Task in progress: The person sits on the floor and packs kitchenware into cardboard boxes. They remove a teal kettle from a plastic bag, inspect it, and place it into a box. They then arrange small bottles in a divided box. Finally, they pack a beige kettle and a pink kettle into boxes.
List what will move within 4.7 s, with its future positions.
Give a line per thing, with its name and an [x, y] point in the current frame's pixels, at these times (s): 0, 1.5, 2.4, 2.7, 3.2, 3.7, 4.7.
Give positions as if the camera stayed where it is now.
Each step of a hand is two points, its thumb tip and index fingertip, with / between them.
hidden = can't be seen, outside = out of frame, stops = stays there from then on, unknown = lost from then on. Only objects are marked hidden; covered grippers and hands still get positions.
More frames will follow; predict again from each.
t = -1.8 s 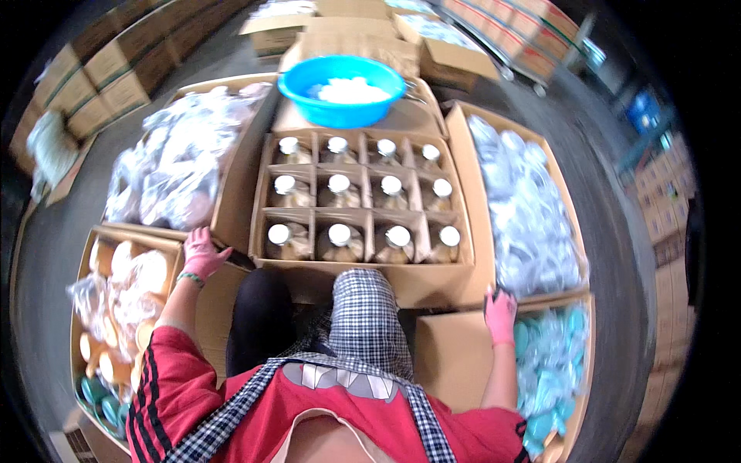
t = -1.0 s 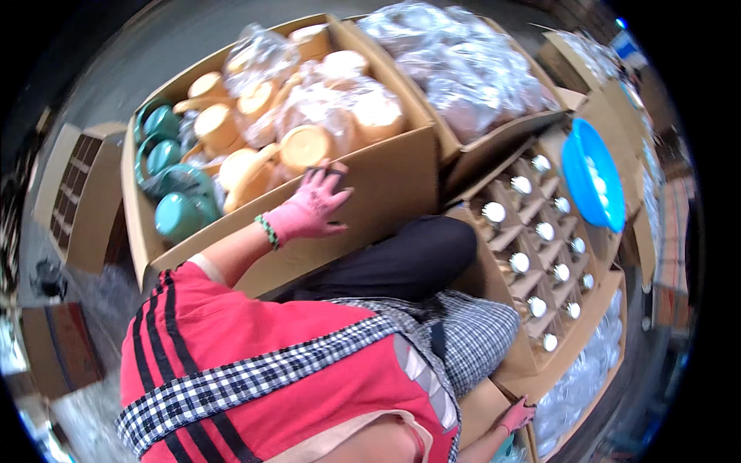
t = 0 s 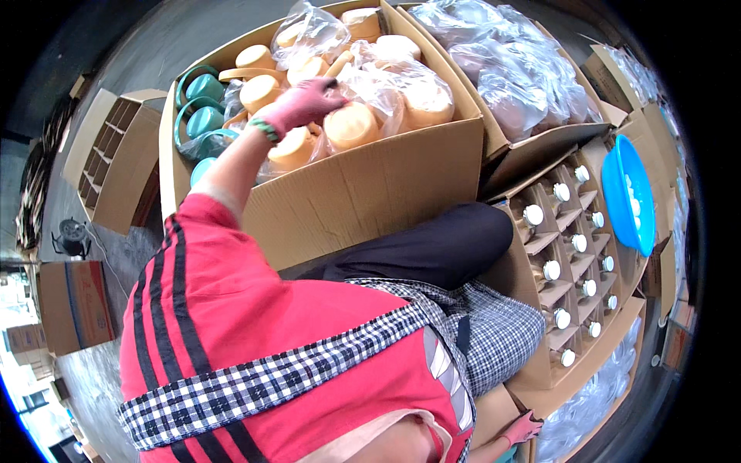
beige thermos kettle body: [353, 139] [360, 131] [348, 128] [359, 129] [372, 131] [562, 100] [517, 304]
clear plastic bag: [361, 102] [360, 103] [354, 110] [366, 98] [373, 108] [623, 143] [566, 247]
beige thermos cup lid: [350, 126] [348, 126] [347, 101] [364, 103] [361, 121] [440, 170] [562, 285]
left hand: [346, 104]/[328, 87] [338, 156]/[341, 162] [309, 117]/[303, 115] [331, 114]/[335, 106] [343, 84]/[343, 92] unknown
right hand: [535, 411]/[541, 423] [529, 409]/[537, 424] [530, 407]/[540, 420] [530, 407]/[539, 421] [536, 401]/[543, 415] [559, 263]/[602, 244] [554, 343]/[550, 308]

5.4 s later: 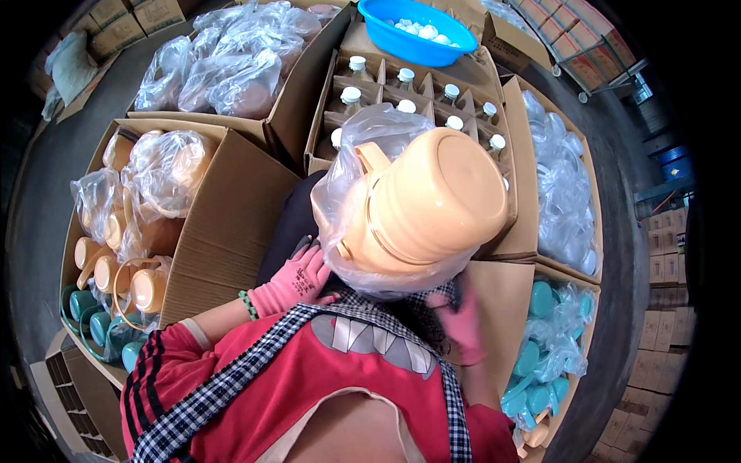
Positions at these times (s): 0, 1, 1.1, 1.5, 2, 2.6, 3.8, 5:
beige thermos kettle body: [382, 237] [381, 229] [384, 227] [424, 205] [406, 231] [401, 245] [431, 243] [464, 210]
clear plastic bag: [353, 191] [353, 172] [357, 174] [363, 177] [328, 219] [351, 228] [390, 249] [327, 165]
beige thermos cup lid: [440, 194] [449, 219] [450, 236] [545, 141] [530, 163] [537, 242] hidden hidden
left hand: [331, 299]/[336, 257] [354, 174]/[364, 166] [363, 168]/[376, 161] [342, 159]/[366, 149] [340, 184]/[344, 174] [345, 230]/[362, 211] [363, 242]/[371, 203] [253, 201]/[259, 182]
right hand: [432, 296]/[456, 263] [388, 301]/[433, 251] [387, 306]/[418, 261] [487, 267]/[479, 219] [441, 322]/[461, 260] [537, 301]/[570, 209] [421, 298]/[433, 202] [523, 185]/[518, 191]

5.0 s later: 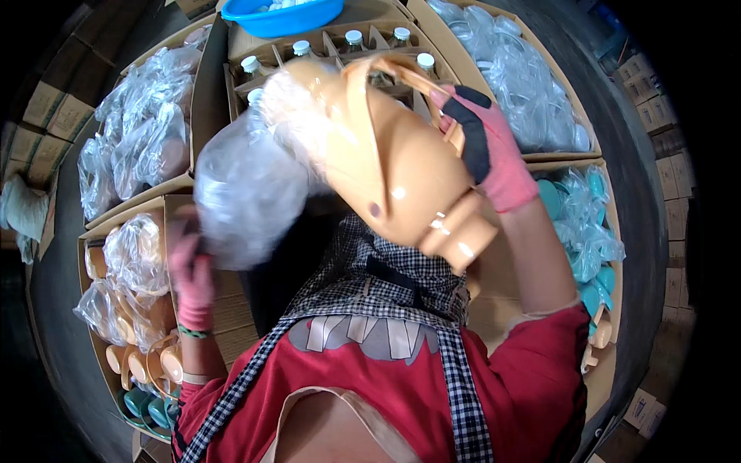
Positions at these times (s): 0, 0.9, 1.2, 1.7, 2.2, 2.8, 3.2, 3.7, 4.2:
beige thermos kettle body: [388, 156] [316, 190] [321, 183] [320, 192] [324, 188] [332, 186] [311, 187] [308, 209] [308, 209]
beige screw-on base with black center: [295, 93] [299, 125] [298, 129] [292, 136] [310, 136] [311, 123] [295, 122] [286, 102] [229, 84]
left hand: [205, 256]/[199, 238] [291, 253]/[299, 264] [222, 123]/[243, 120] [229, 113]/[264, 117] [236, 139]/[259, 126] [311, 169]/[314, 121] [263, 115]/[238, 103] [293, 160]/[248, 128] [203, 118]/[212, 106]
right hand: [439, 92]/[439, 101] [336, 289]/[336, 267] [350, 144]/[356, 124] [330, 101]/[326, 110] [361, 84]/[342, 92] [374, 88]/[362, 107] [347, 82]/[333, 94] [305, 160]/[289, 106] [348, 74]/[379, 33]

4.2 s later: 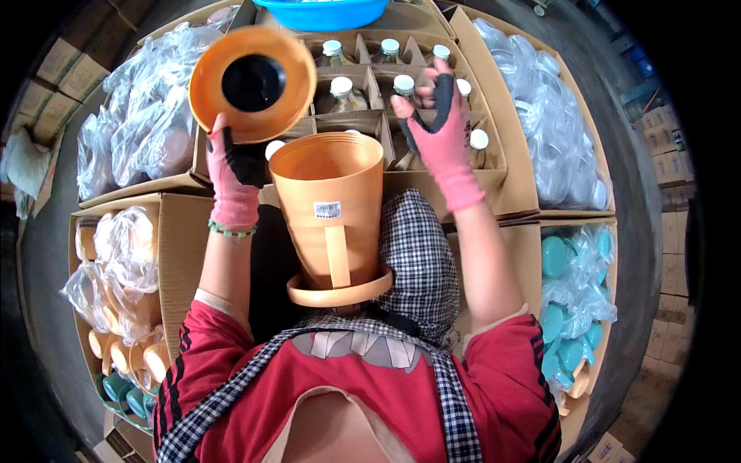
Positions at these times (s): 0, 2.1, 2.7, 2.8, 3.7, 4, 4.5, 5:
beige screw-on base with black center: [252, 83] [241, 139] [217, 183] [226, 177] [225, 98] [340, 117] [333, 142] [340, 144]
silvery glass thermos liner: [410, 160] [354, 117] [318, 168] [323, 165] [334, 164] [334, 164] hidden hidden
left hand: [217, 120]/[230, 105] [242, 128]/[261, 109] [245, 157]/[262, 136] [249, 147]/[268, 122] [258, 173]/[184, 136] [328, 155]/[319, 100] [277, 108]/[307, 114] [278, 107]/[307, 114]
right hand: [391, 104]/[434, 62] [408, 98]/[408, 80] [324, 179]/[340, 154] [315, 177]/[346, 160] [368, 48]/[324, 113] [391, 89]/[355, 104] [382, 112]/[361, 118] [404, 110]/[385, 111]

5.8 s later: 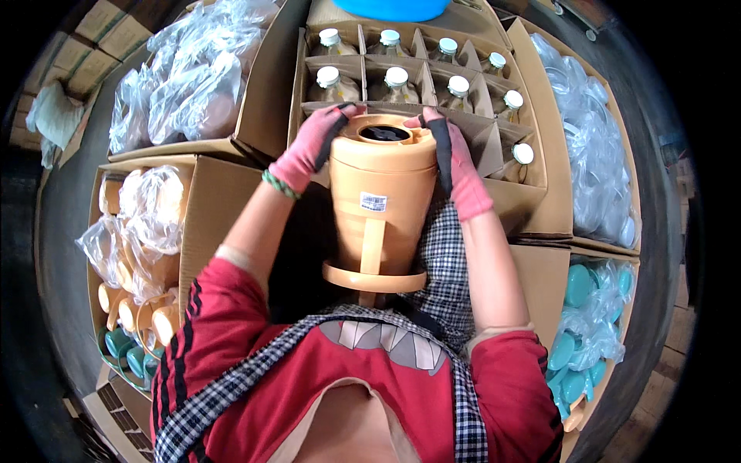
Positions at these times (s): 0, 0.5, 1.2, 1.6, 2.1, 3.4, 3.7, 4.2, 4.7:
beige thermos kettle body: [379, 208] [375, 211] [403, 213] [380, 208] [397, 214] [383, 217] [386, 225] [389, 247] [392, 240]
beige screw-on base with black center: [384, 138] [387, 143] [411, 144] [381, 140] [400, 143] [391, 144] [398, 151] [404, 161] [413, 161]
left hand: [354, 105]/[369, 110] [339, 85]/[386, 109] [404, 180]/[391, 133] [353, 114]/[366, 122] [356, 119]/[363, 129] [368, 126]/[365, 129] [405, 154]/[391, 152] [440, 196]/[414, 186] [420, 183]/[402, 168]
right hand: [434, 109]/[411, 122] [417, 153]/[427, 135] [427, 119]/[408, 124] [437, 129]/[431, 125] [437, 125]/[415, 124] [438, 114]/[406, 121] [429, 106]/[399, 115] [428, 110]/[399, 119] [457, 123]/[428, 129]

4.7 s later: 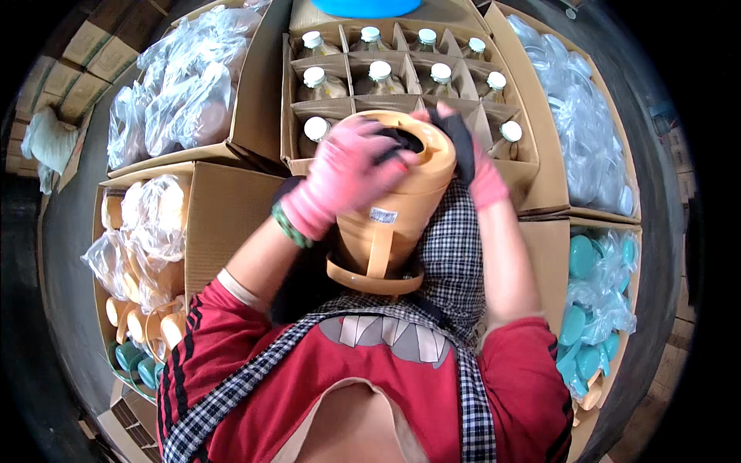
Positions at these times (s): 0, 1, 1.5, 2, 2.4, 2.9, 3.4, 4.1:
beige thermos kettle body: [384, 214] [388, 206] [387, 216] [384, 214] [388, 223] [403, 218] [383, 208] [389, 212]
beige screw-on base with black center: [399, 144] [403, 139] [396, 146] [408, 159] [419, 175] [440, 159] [396, 143] [407, 147]
left hand: [408, 161]/[389, 149] [415, 159]/[399, 142] [424, 162]/[406, 155] [359, 105]/[375, 113] [386, 130]/[395, 133] [390, 110]/[408, 114] [344, 118]/[359, 125] [332, 125]/[356, 129]
right hand: [439, 104]/[413, 114] [447, 98]/[419, 112] [438, 108]/[407, 117] [451, 153]/[451, 123] [449, 178]/[430, 172] [419, 132]/[440, 143] [510, 291]/[508, 292] [381, 247]/[385, 234]

